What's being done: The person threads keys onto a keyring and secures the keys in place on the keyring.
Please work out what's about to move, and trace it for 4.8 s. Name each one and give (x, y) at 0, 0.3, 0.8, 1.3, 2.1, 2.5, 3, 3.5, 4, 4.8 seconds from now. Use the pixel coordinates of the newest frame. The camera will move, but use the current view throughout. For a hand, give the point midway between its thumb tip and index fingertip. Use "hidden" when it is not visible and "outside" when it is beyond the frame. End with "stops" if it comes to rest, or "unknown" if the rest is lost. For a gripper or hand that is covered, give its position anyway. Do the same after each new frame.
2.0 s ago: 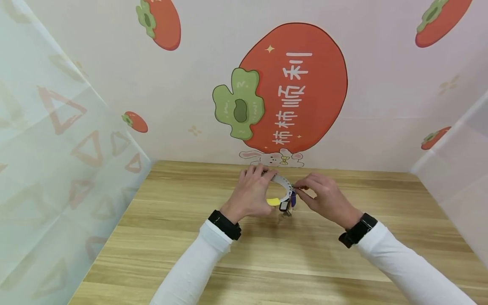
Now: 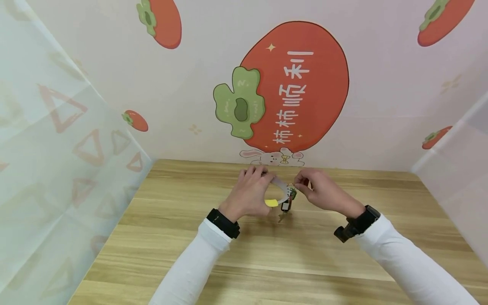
metal keyring with yellow grip and tagged keys: (278, 192) (277, 192) (276, 191) (275, 191) (277, 188) (274, 179) (275, 176) (277, 169) (280, 164) (278, 178)
left hand: (269, 193) (270, 191) (269, 191) (268, 190) (271, 181) (260, 170) (261, 166) (260, 162) (264, 162) (264, 175)
right hand: (293, 189) (291, 187) (290, 189) (297, 189) (282, 178) (285, 176) (289, 172) (288, 171) (289, 169) (286, 180)

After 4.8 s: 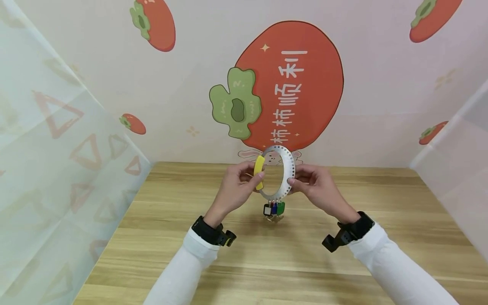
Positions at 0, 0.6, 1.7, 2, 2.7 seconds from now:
metal keyring with yellow grip and tagged keys: (275, 177) (274, 186) (274, 190) stops

